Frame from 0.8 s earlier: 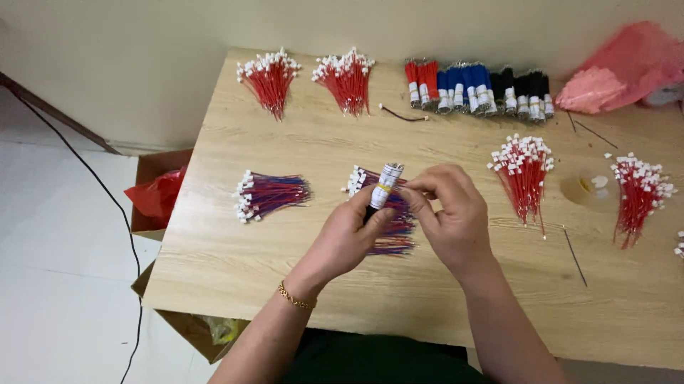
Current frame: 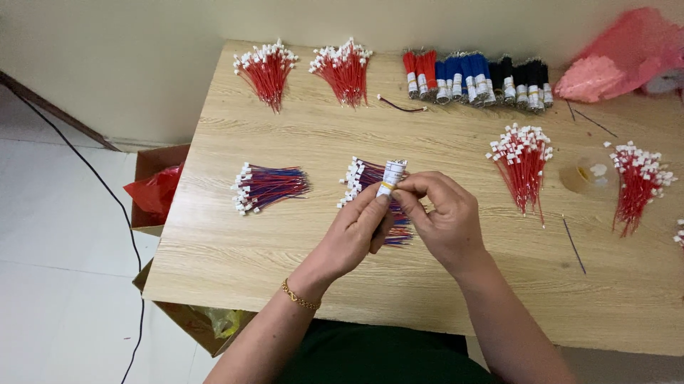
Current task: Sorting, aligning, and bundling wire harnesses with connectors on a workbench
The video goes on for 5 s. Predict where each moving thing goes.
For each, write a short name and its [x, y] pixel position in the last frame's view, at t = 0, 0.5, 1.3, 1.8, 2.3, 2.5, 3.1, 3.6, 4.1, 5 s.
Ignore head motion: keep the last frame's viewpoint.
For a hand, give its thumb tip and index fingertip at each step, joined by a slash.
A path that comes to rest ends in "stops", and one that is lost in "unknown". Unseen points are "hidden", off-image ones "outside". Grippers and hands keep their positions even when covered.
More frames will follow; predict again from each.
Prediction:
black wire bundle: [386, 190] [386, 190] [371, 200] [360, 198] [371, 199] [365, 197] [370, 203] [366, 201] [375, 214] [378, 206]
white paper wrapper: [390, 179] [392, 180] [376, 190] [366, 189] [375, 192] [369, 188] [375, 195] [371, 194] [382, 206] [383, 192]
yellow rubber band: [388, 186] [391, 186] [375, 195] [385, 196] [375, 196] [377, 199] [376, 198] [377, 201] [477, 191] [602, 178]
left hand: [385, 197]/[404, 188] [386, 198]/[400, 186] [366, 211]/[382, 199] [362, 209]/[365, 196] [365, 209]/[381, 208] [363, 204]/[378, 206] [364, 211]/[380, 215] [362, 208]/[378, 209] [372, 225]/[382, 219] [377, 201]/[375, 223]
right hand: [398, 190]/[399, 188] [404, 191]/[411, 199] [389, 204]/[392, 188] [415, 187]/[404, 192] [382, 204]/[383, 198] [383, 202]/[384, 200] [382, 206]/[381, 191] [381, 204]/[380, 203] [445, 167]/[445, 169] [631, 167]/[629, 170]

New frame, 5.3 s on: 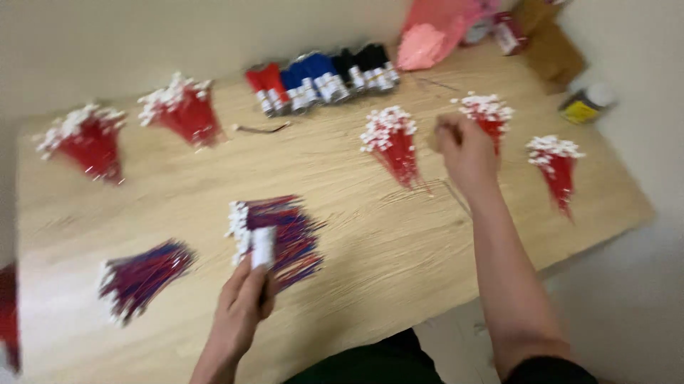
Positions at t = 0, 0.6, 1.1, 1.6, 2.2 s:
black wire bundle: [263, 265] [263, 304] [275, 308] [267, 293] [284, 346]
white paper wrapper: [263, 247] [273, 295] [301, 266] [464, 296] hidden
left hand: [264, 266]/[269, 281] [267, 316]/[277, 270] [270, 336]/[255, 271] [262, 320]/[246, 263] [286, 366]/[268, 289]
right hand: [443, 131]/[438, 123] [272, 303]/[258, 288] [299, 230]/[299, 239] [467, 291]/[457, 285] [304, 332]/[289, 310]

